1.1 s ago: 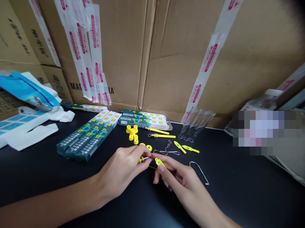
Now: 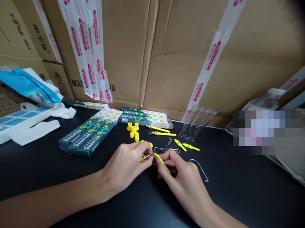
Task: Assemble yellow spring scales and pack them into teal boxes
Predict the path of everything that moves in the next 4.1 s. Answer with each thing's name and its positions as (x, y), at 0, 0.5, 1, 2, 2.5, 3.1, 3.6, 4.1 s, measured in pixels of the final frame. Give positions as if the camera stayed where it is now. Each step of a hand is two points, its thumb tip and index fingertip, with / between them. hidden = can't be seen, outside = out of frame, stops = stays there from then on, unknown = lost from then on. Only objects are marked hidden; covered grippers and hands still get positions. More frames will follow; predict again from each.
flat yellow plastic pointer piece: (162, 162) (160, 160) (161, 161) (157, 158) (156, 159) (156, 157) (155, 155) (160, 152)
left hand: (149, 156)/(151, 156) (148, 155)/(150, 156) (148, 157)/(150, 157) (148, 157)/(148, 158) (148, 157)/(148, 158) (148, 158)/(147, 156) (149, 157)/(141, 161) (155, 156)/(154, 154)
right hand: (157, 160)/(158, 167) (156, 158)/(158, 166) (156, 158)/(159, 167) (154, 159)/(156, 168) (153, 159)/(156, 168) (152, 157)/(157, 167) (156, 155)/(157, 165) (161, 151)/(159, 156)

